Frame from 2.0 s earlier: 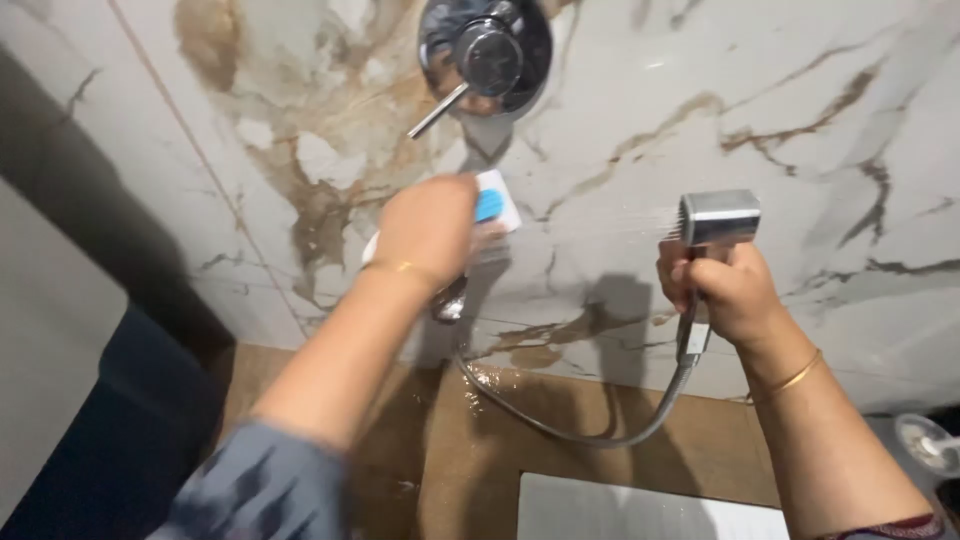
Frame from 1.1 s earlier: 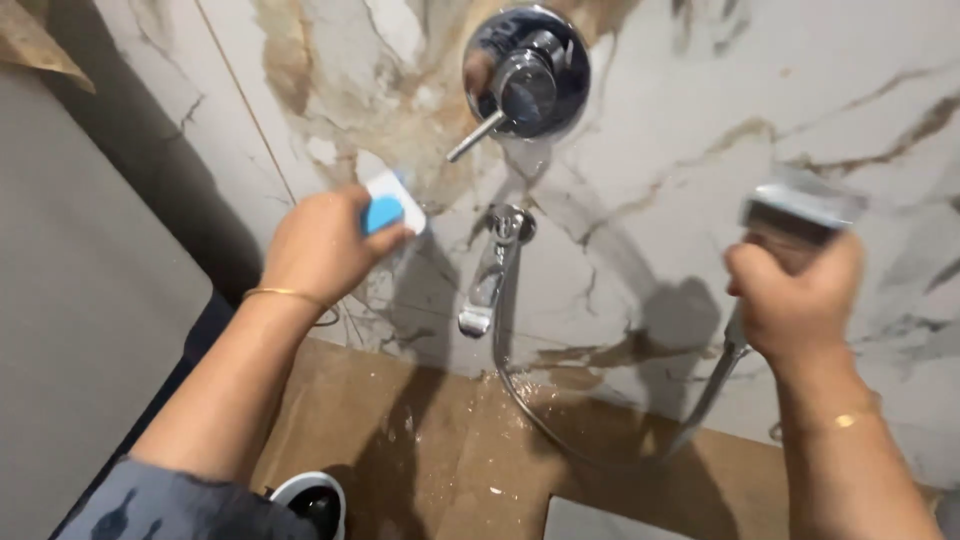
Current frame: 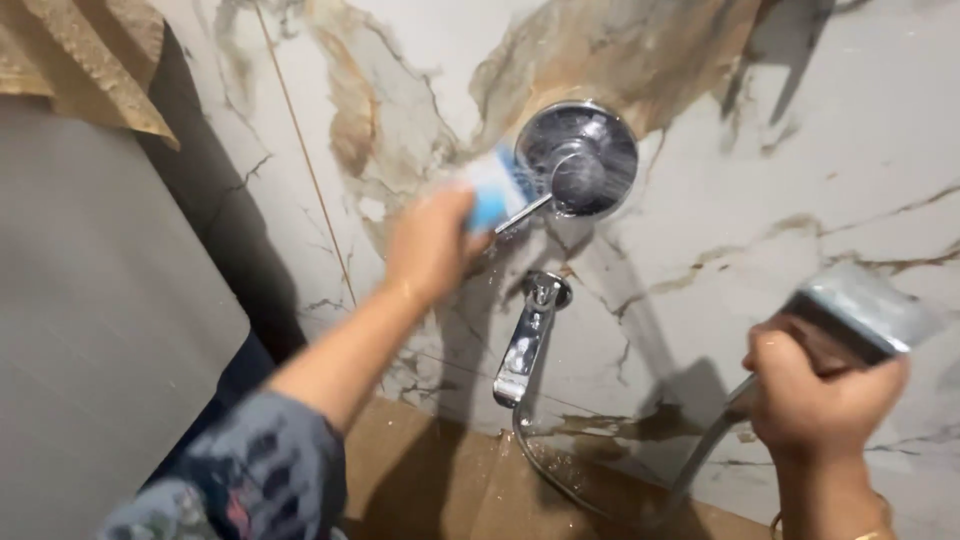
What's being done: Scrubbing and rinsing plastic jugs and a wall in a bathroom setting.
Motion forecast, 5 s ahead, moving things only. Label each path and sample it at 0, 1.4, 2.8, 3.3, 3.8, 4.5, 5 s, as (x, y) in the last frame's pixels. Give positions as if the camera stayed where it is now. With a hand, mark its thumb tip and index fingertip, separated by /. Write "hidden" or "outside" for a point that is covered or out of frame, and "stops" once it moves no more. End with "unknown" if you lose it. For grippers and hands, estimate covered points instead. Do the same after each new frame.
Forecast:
blue and white scrub brush: (492, 192) (370, 215) (445, 216) (437, 213) (409, 206) (463, 174) (408, 186)
chrome hand shower with hose: (840, 337) (741, 310) (716, 309) (681, 262) (632, 297) (640, 301) (601, 283)
left hand: (481, 232)/(467, 212) (400, 233)/(373, 241) (468, 236)/(440, 233) (460, 235)/(433, 231) (439, 221)/(375, 200) (483, 201)/(419, 158) (430, 206)/(374, 172)
right hand: (773, 328)/(770, 331) (699, 323)/(702, 326) (661, 311)/(664, 312) (643, 289)/(630, 269) (606, 324)/(622, 333) (598, 326)/(605, 321) (560, 309)/(567, 308)

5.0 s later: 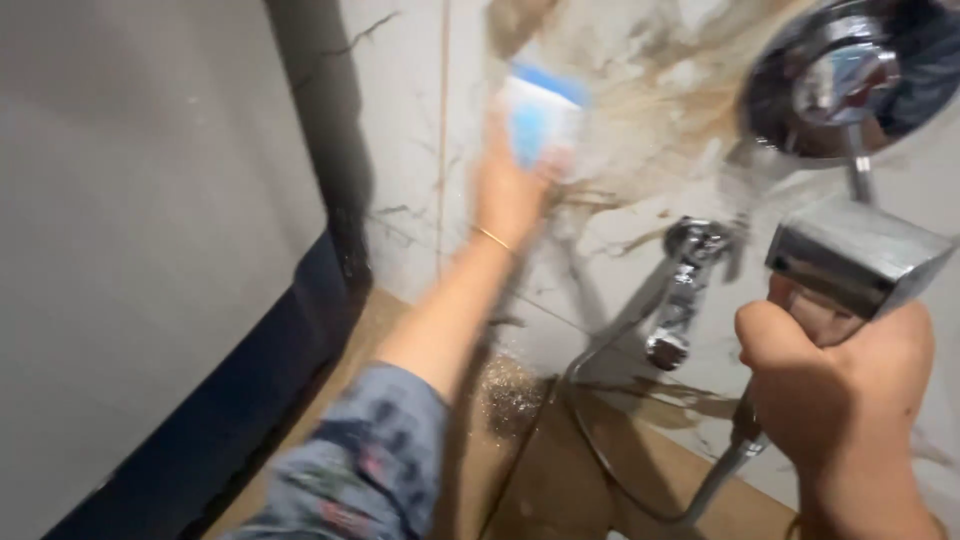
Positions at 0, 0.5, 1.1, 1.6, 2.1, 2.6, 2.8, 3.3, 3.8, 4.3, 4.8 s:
blue and white scrub brush: (537, 117) (413, 202) (232, 399) (255, 368) (276, 199) (289, 358) (360, 389) (539, 294) (492, 293) (641, 363) (581, 430)
chrome hand shower with hose: (843, 288) (658, 332) (426, 348) (494, 358) (536, 339) (561, 388) (623, 444) (636, 513) outside outside outside
left hand: (559, 147)/(498, 92) (419, 229)/(382, 155) (283, 400)/(281, 366) (305, 367)/(302, 339) (354, 209)/(353, 213) (351, 361)/(348, 353) (363, 414)/(365, 380) (548, 323)/(528, 295) (503, 309)/(472, 291) (632, 385)/(626, 368) (621, 455)/(619, 455)
right hand: (764, 307)/(772, 307) (581, 379)/(597, 362) (395, 376)/(392, 373) (463, 367)/(463, 373) (498, 360)/(501, 351) (534, 407)/(541, 402) (586, 450)/(588, 453) (571, 509)/(590, 503) outside outside outside

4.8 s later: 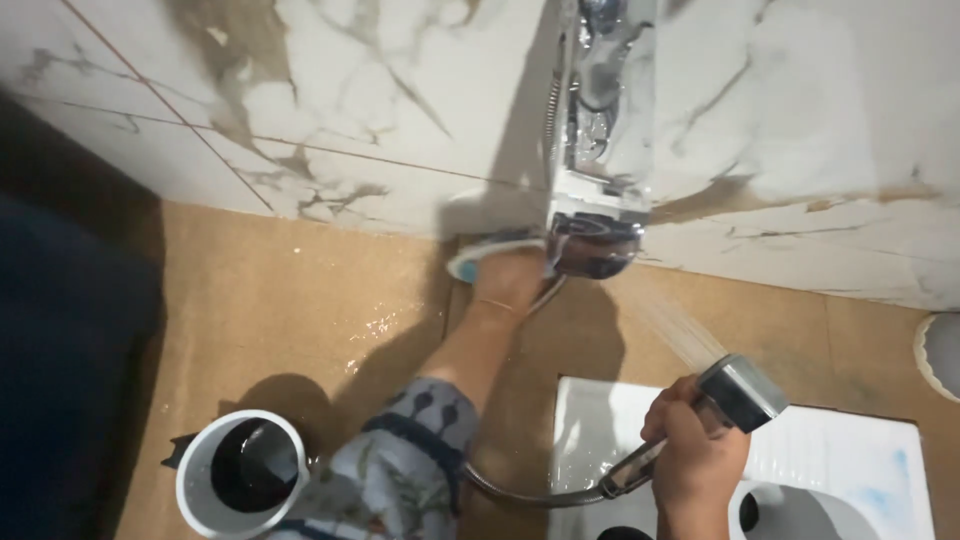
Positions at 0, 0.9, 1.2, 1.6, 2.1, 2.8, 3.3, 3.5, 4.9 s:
blue and white scrub brush: (487, 258) (394, 450) (434, 315) (424, 338) (401, 363) (400, 368) (398, 331) (405, 307) (339, 382)
chrome hand shower with hose: (729, 402) (543, 315) (572, 358) (506, 299) (412, 283) (400, 263) (435, 270) (444, 257) (401, 253)
black patterned plastic jug with white rim: (243, 472) (243, 472) (243, 472) (243, 472) (243, 472) (243, 472) (243, 472) (243, 472) (179, 467)
left hand: (533, 268)/(532, 268) (406, 398)/(395, 394) (435, 289)/(420, 294) (418, 304)/(411, 310) (379, 347)/(373, 343) (398, 357)/(370, 346) (395, 318)/(372, 317) (403, 293)/(376, 293) (181, 424)/(188, 387)
right hand: (667, 410)/(674, 403) (514, 343)/(517, 353) (546, 382)/(544, 390) (512, 330)/(533, 307) (465, 290)/(421, 254) (451, 275)/(419, 242) (490, 280)/(461, 254) (495, 276)/(465, 251) (400, 306)/(387, 293)

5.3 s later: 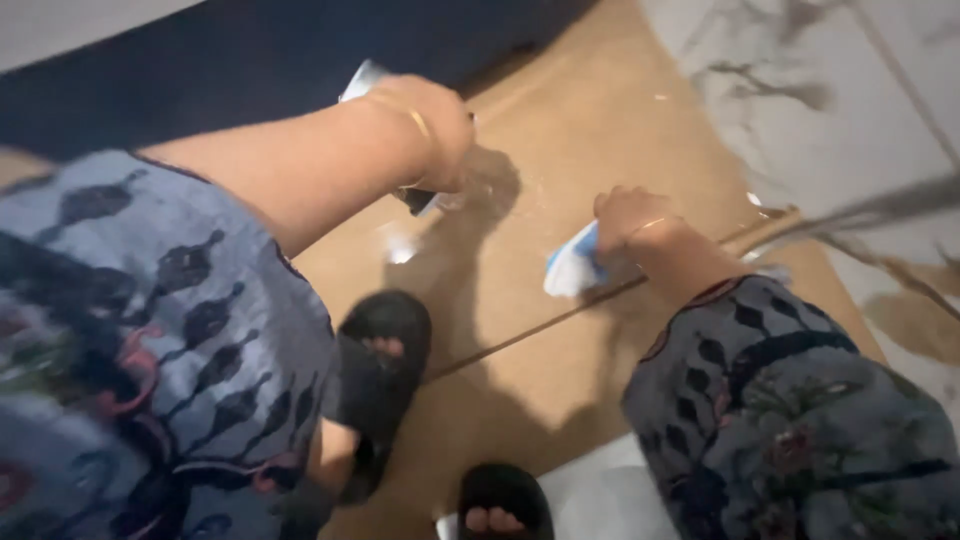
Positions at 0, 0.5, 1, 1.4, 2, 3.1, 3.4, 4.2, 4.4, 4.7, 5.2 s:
blue and white scrub brush: (579, 260) (548, 278) (348, 313) (321, 331) (376, 395) outside outside (215, 429) (199, 442) (85, 504) (62, 529)
black patterned plastic jug with white rim: (393, 138) (204, 284) outside outside (68, 495) (23, 530) (38, 528) outside outside outside outside
left hand: (453, 186)/(435, 163) (284, 253)/(236, 235) outside outside outside outside/(213, 526) outside/(213, 532) outside/(161, 507) outside/(126, 511) outside/(211, 511) outside
right hand: (606, 258)/(607, 225) (590, 292)/(564, 248) (388, 319)/(388, 278) (355, 338)/(373, 290) (436, 358)/(386, 349) outside/(132, 482) outside/(20, 534) (233, 390)/(254, 336) (221, 403)/(239, 346) (135, 498)/(128, 416) outside/(100, 477)

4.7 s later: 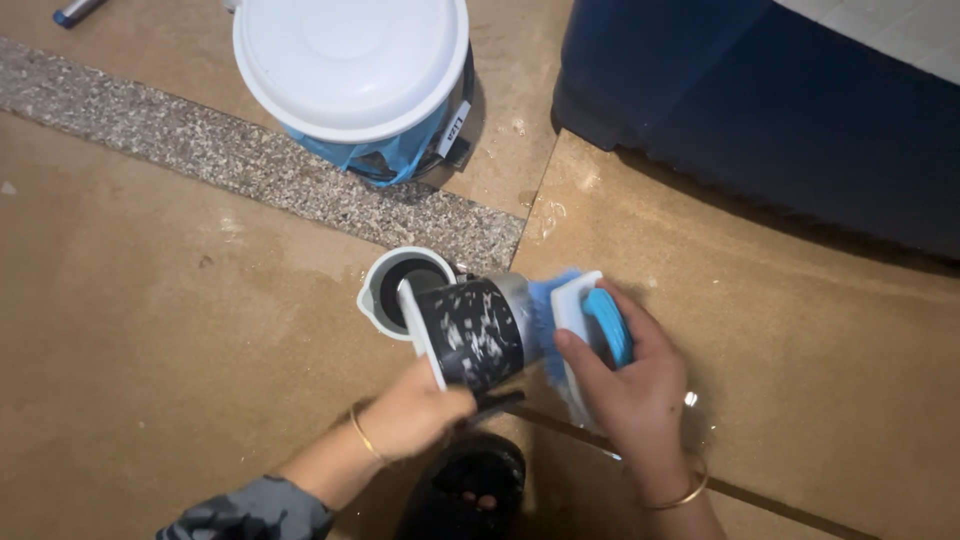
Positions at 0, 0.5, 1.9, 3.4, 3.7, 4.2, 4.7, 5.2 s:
blue and white scrub brush: (579, 333) (526, 328) (630, 341) (463, 370) (490, 356) (572, 331) (599, 355) (595, 354)
black patterned plastic jug with white rim: (470, 333) (433, 357) (464, 329) (451, 310) (447, 323) (455, 347) (474, 352) (475, 343)
left hand: (465, 394)/(486, 361) (458, 443)/(499, 398) (423, 337)/(450, 323) (482, 429)/(507, 401) (477, 428)/(507, 397) (480, 427)/(498, 372) (431, 364)/(473, 343) (482, 438)/(504, 411)
right hand: (549, 339)/(590, 281) (488, 366)/(523, 298) (625, 321)/(658, 277) (447, 421)/(470, 337) (459, 415)/(494, 330) (546, 341)/(600, 285) (577, 360)/(629, 308) (567, 369)/(615, 312)

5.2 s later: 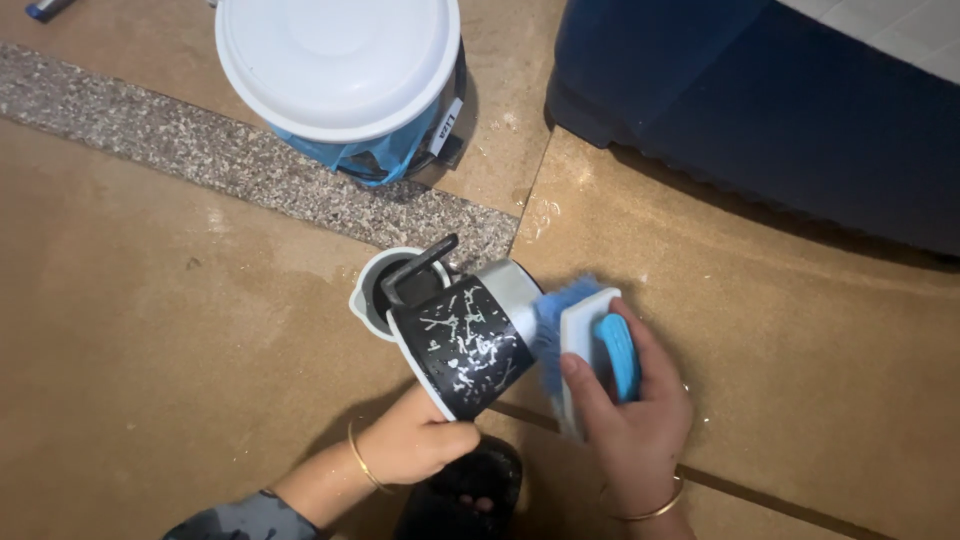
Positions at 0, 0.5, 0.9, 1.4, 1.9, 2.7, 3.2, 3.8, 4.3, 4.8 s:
blue and white scrub brush: (585, 353) (517, 362) (537, 358) (566, 351) (585, 347) (537, 351) (579, 370) (535, 392) (568, 400) (548, 357)
black patterned plastic jug with white rim: (465, 342) (452, 357) (442, 377) (458, 360) (460, 343) (459, 348) (470, 361) (438, 363) stops
left hand: (472, 437)/(494, 410) (464, 456)/(508, 433) (448, 473)/(492, 424) (456, 457)/(503, 397) (456, 437)/(484, 404) (460, 438)/(500, 390) (448, 393)/(473, 381) (458, 388)/(435, 377) (441, 378)/(406, 359) (485, 384)/(435, 378)
right hand: (557, 368)/(605, 311) (486, 414)/(516, 339) (530, 369)/(564, 320) (532, 384)/(564, 326) (570, 367)/(618, 301) (501, 385)/(530, 334) (568, 361)/(599, 312) (525, 399)/(532, 341) (554, 396)/(558, 341) (528, 391)/(563, 317)

